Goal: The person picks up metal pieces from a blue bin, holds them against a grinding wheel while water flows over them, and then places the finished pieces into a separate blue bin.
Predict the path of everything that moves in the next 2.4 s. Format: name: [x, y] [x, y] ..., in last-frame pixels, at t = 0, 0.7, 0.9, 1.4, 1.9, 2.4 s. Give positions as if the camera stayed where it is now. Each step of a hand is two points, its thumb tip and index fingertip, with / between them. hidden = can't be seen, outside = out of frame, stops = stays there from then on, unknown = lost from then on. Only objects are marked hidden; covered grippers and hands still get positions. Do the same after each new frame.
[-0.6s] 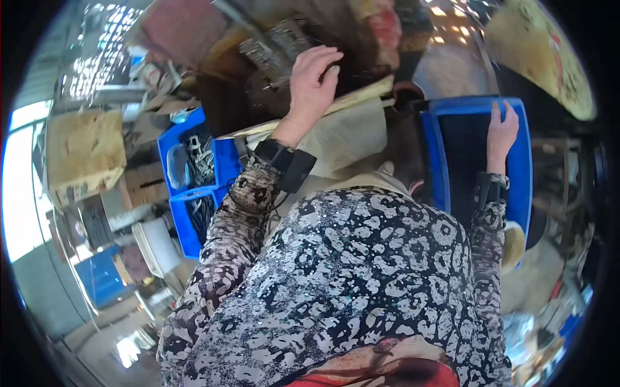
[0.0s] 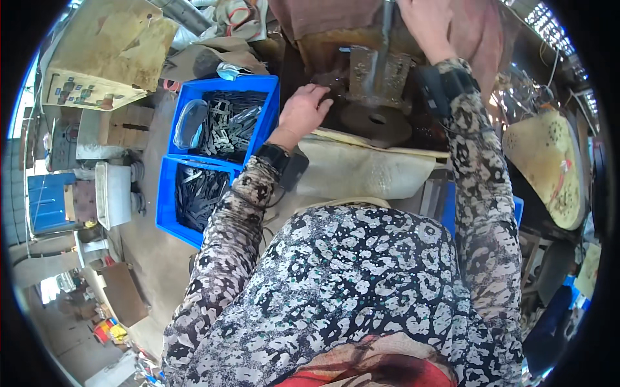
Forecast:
left hand: [329, 103]/[328, 92] [377, 128]/[372, 117] [381, 130]/[376, 118] [391, 123]/[386, 113] [396, 113]/[389, 104] [389, 92]/[391, 75]
right hand: outside [449, 0]/outside [457, 6]/outside [463, 9]/outside [467, 21]/[466, 4] [445, 154]/[436, 132]

